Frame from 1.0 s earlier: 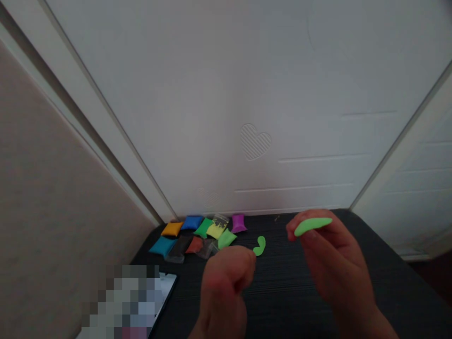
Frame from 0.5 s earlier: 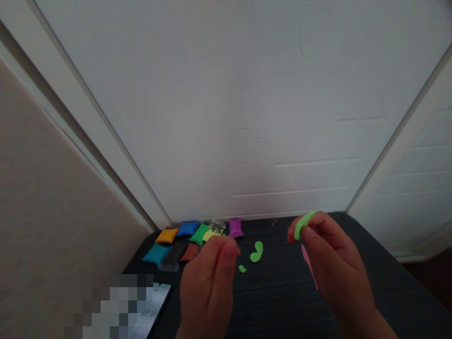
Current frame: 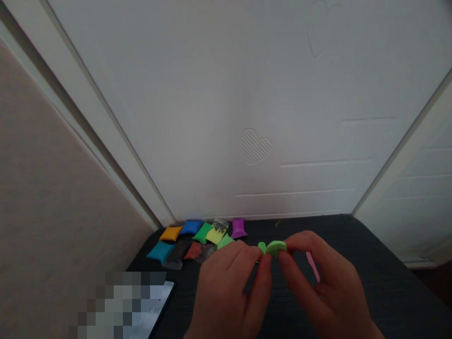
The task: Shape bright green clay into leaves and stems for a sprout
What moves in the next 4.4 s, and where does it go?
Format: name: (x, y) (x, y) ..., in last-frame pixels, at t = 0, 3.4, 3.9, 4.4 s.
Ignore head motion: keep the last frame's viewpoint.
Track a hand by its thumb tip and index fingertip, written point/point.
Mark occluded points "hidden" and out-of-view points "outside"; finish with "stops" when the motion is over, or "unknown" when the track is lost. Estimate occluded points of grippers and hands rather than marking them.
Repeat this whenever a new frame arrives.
flat green clay leaf: (276, 248) (289, 314) (283, 298) (285, 289)
right hand: (285, 261)/(282, 257) (303, 313)/(301, 307) (298, 301)/(299, 300) (296, 293)/(300, 296)

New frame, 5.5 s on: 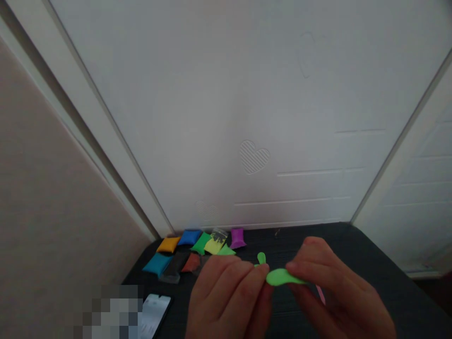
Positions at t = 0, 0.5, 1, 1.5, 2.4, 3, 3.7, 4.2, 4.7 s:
flat green clay leaf: (283, 277) (290, 298) (294, 305) (287, 292) (273, 262) (280, 267) (274, 292) (273, 272) (278, 284)
left hand: (260, 279)/(270, 272) (268, 286)/(275, 279) unknown
right hand: (295, 280)/(287, 271) (298, 291)/(288, 286) (296, 299)/(285, 288) (298, 292)/(294, 287) (283, 274)/(279, 270) (281, 275)/(283, 296) (279, 297)/(283, 320) (288, 275)/(283, 265) (298, 287)/(298, 281)

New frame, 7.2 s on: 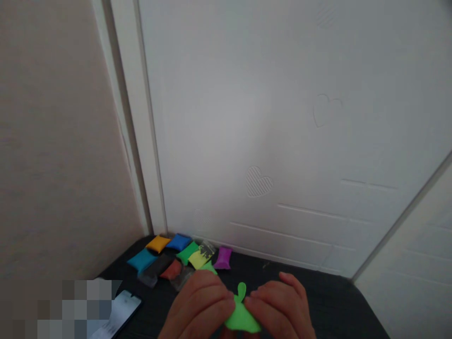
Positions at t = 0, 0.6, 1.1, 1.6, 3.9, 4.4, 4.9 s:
flat green clay leaf: (242, 318) (221, 302) (233, 305) (243, 309) (236, 312) (238, 303) (243, 322)
left hand: (232, 308)/(236, 308) (213, 297)/(223, 295) unknown

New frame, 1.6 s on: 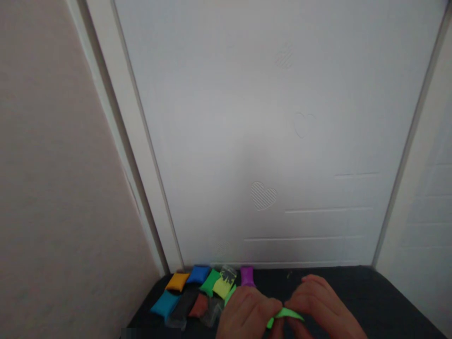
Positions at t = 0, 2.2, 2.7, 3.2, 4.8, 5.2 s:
flat green clay leaf: (285, 315) (281, 318) (280, 310) (290, 324) outside outside
right hand: (295, 316)/(289, 314) (293, 320)/(287, 322) (289, 312)/(281, 303) (293, 327)/(288, 320) outside/(302, 335) outside/(307, 335)

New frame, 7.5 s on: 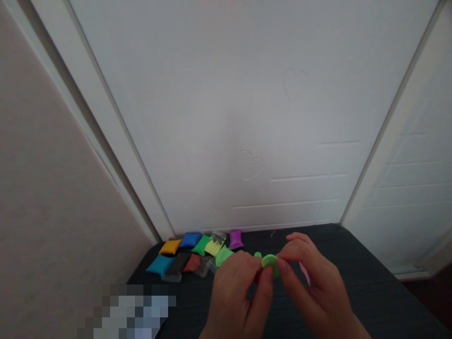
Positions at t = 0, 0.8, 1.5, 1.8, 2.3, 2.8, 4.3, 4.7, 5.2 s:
flat green clay leaf: (270, 262) (267, 256) (265, 259) (265, 257) (265, 258) (267, 258) (277, 272) (268, 282) (265, 291)
two-lobed green clay piece: (258, 255) (258, 255) (258, 255) (258, 255) (258, 255) (258, 255) (259, 266) (249, 301) (248, 296)
left hand: (266, 272)/(269, 279) (261, 265)/(264, 255) (260, 266)/(264, 260) (256, 264)/(259, 259) (256, 266)/(263, 259) (258, 266)/(264, 260) (259, 266)/(262, 245) (251, 301)/(255, 281) (248, 293)/(248, 278)
right hand: (282, 267)/(279, 270) (276, 265)/(272, 257) (273, 265)/(269, 259) (273, 266)/(268, 256) (276, 269)/(269, 262) (272, 271)/(266, 261) (284, 270)/(279, 266) (277, 283)/(271, 278) (271, 291)/(263, 288)

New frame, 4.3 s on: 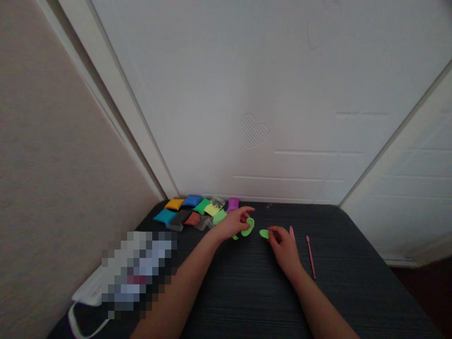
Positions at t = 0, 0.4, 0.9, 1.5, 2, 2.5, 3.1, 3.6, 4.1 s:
flat green clay leaf: (265, 234) (255, 240) (251, 245) (248, 247) (247, 249) (247, 248) (247, 249) (247, 249) (262, 232)
two-lobed green clay piece: (249, 227) (235, 251) (235, 248) (236, 249) (238, 250) (237, 251) (237, 251) (237, 250) (241, 241)
left hand: (248, 227)/(255, 210) (237, 251)/(243, 238) (236, 245)/(237, 235) (237, 247)/(237, 231) (237, 244)/(240, 233) (237, 243)/(241, 239) (237, 243)/(240, 240) (238, 242)/(239, 240) (243, 232)/(244, 228)
right hand: (271, 232)/(268, 229) (262, 242)/(258, 237) (256, 247)/(250, 243) (252, 253)/(247, 242) (252, 254)/(244, 245) (251, 253)/(244, 243) (250, 254)/(245, 244) (250, 254)/(245, 245) (266, 234)/(264, 226)

